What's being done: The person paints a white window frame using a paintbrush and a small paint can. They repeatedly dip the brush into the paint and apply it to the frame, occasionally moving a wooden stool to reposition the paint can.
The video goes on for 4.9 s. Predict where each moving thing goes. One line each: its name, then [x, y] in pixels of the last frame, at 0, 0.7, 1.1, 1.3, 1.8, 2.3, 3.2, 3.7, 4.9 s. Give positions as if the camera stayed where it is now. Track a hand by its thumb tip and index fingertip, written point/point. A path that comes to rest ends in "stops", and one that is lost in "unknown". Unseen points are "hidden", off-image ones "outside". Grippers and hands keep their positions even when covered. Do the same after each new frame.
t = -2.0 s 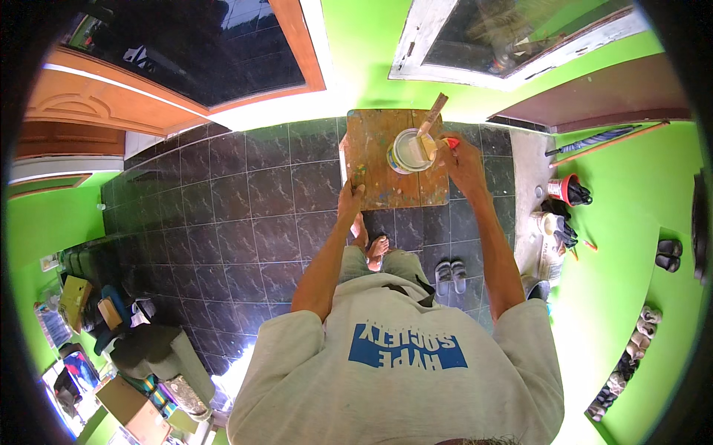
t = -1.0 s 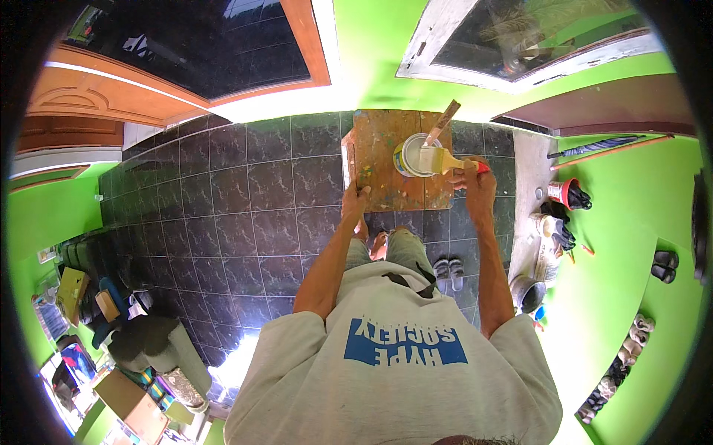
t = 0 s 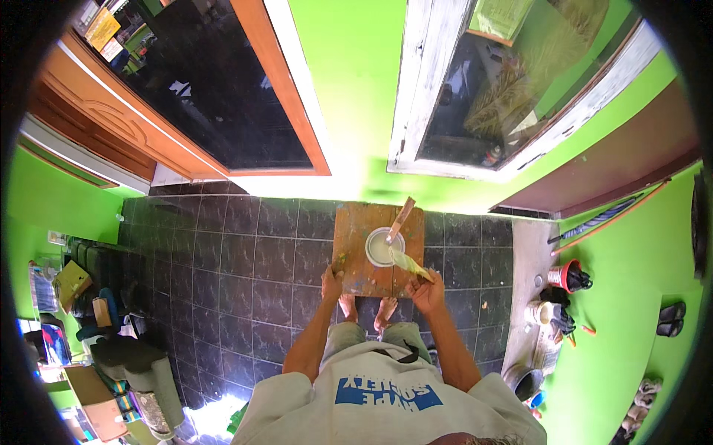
wooden paintbrush with red tip: [413, 266] [471, 156] [448, 103] [437, 113] [453, 89] [446, 93] [443, 83] [457, 73] [440, 124]
left hand: [342, 273]/[334, 263] [339, 243]/[332, 242] stops
right hand: [432, 270]/[422, 268] [478, 172]/[481, 156] [448, 118]/[451, 101] [436, 128]/[436, 112] [453, 104]/[453, 86] [447, 100]/[444, 83] [445, 95]/[445, 79] [458, 82]/[456, 64] [441, 136]/[440, 120]

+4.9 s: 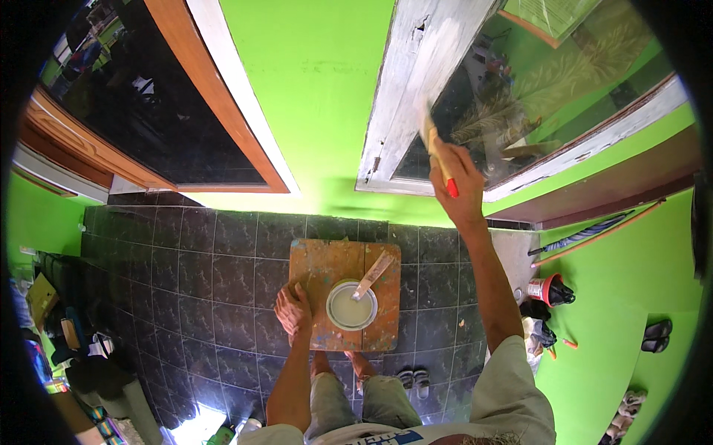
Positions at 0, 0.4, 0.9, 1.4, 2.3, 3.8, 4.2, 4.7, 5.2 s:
wooden paintbrush with red tip: [435, 145] [478, 91] [413, 161] [425, 134] [522, 42] [405, 168] [423, 138] [405, 167] [481, 73]
right hand: [435, 162]/[436, 140] [469, 114]/[479, 87] [412, 171]/[411, 153] [423, 158]/[421, 138] [513, 46]/[505, 11] [412, 181]/[406, 160] [420, 164]/[421, 141] [406, 185]/[404, 164] [472, 93]/[468, 55]

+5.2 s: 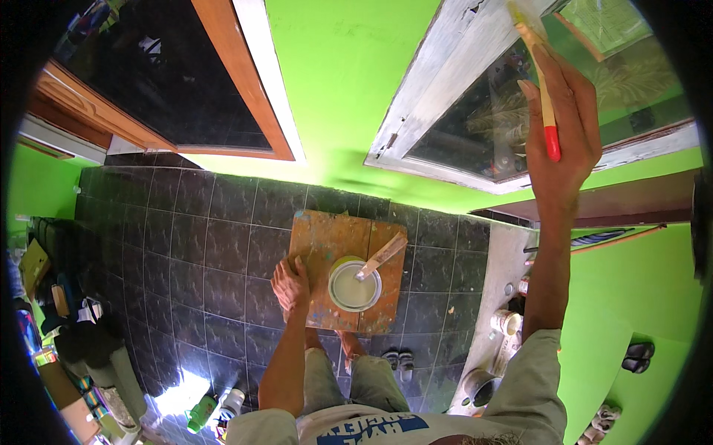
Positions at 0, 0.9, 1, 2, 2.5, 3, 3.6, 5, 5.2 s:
wooden paintbrush with red tip: [537, 69] [424, 146] [429, 150] [435, 142] [422, 159] [429, 166] [432, 164] [459, 121] [432, 146]
right hand: [522, 87]/[529, 49] [426, 161]/[423, 140] [426, 168]/[423, 148] [426, 168]/[424, 154] [420, 176]/[417, 164] [424, 181]/[427, 172] [431, 173]/[432, 165] [453, 150]/[448, 139] [430, 168]/[424, 158]

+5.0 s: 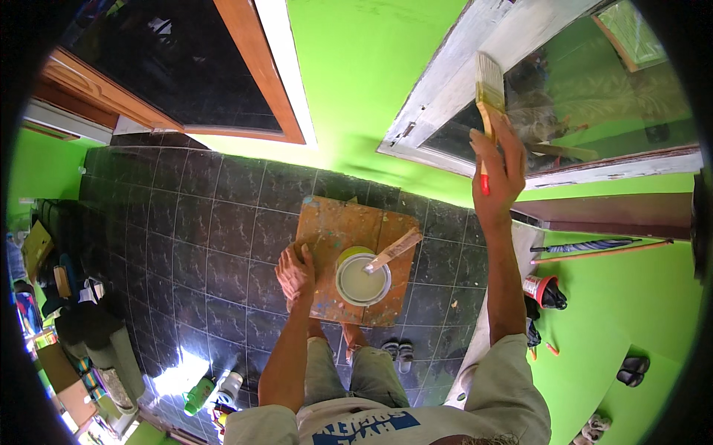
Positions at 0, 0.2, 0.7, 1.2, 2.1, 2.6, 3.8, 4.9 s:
wooden paintbrush with red tip: [487, 116] [454, 139] [468, 132] [583, 76] [452, 310] [429, 352] [443, 320] [372, 250]
left hand: [304, 246]/[296, 247] [308, 246]/[299, 243] [309, 245]/[300, 243] [306, 243]/[298, 243] [304, 246]/[293, 235] [303, 286]/[299, 275] [320, 282]/[306, 268] [336, 281]/[309, 273]
right hand: [478, 145]/[475, 134] [450, 161]/[445, 150] [466, 149]/[465, 136] [571, 98]/[569, 75] [471, 330]/[464, 316] [439, 370]/[437, 359] [456, 327]/[449, 319] [377, 257]/[375, 246]

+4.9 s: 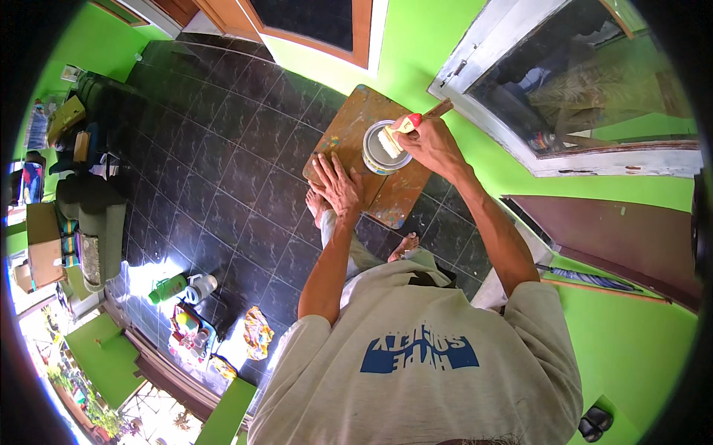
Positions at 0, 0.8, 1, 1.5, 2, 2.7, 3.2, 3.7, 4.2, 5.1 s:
wooden paintbrush with red tip: [399, 131] [412, 130] [421, 132] [417, 148] [595, 187] hidden hidden hidden hidden hidden
right hand: [402, 137]/[403, 130] [411, 130]/[411, 122] [422, 132]/[421, 126] [441, 160]/[431, 157] [603, 205]/[602, 190] unknown

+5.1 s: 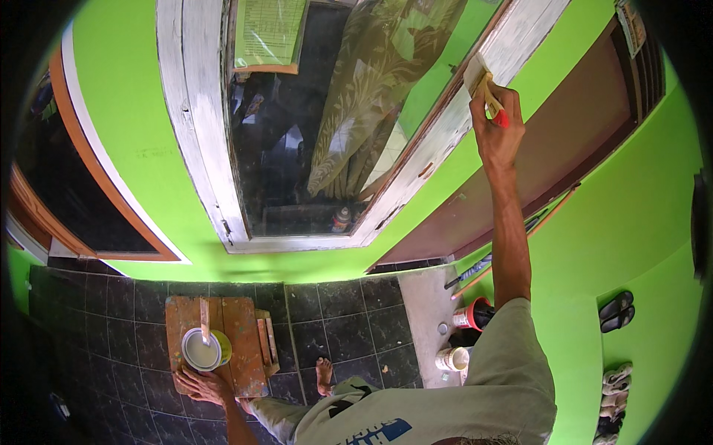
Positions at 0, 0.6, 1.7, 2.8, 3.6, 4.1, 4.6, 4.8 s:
wooden paintbrush with red tip: [486, 89] [522, 71] [546, 34] [556, 40] [563, 7] [554, 5] [572, 17] [569, 2]
right hand: [476, 93]/[487, 89] [517, 71]/[526, 60] [547, 36]/[550, 28] [552, 39]/[556, 33] [561, 6]/[567, 9] [547, 0]/outside [562, 9]/[571, 8] [566, 3]/[572, 1]

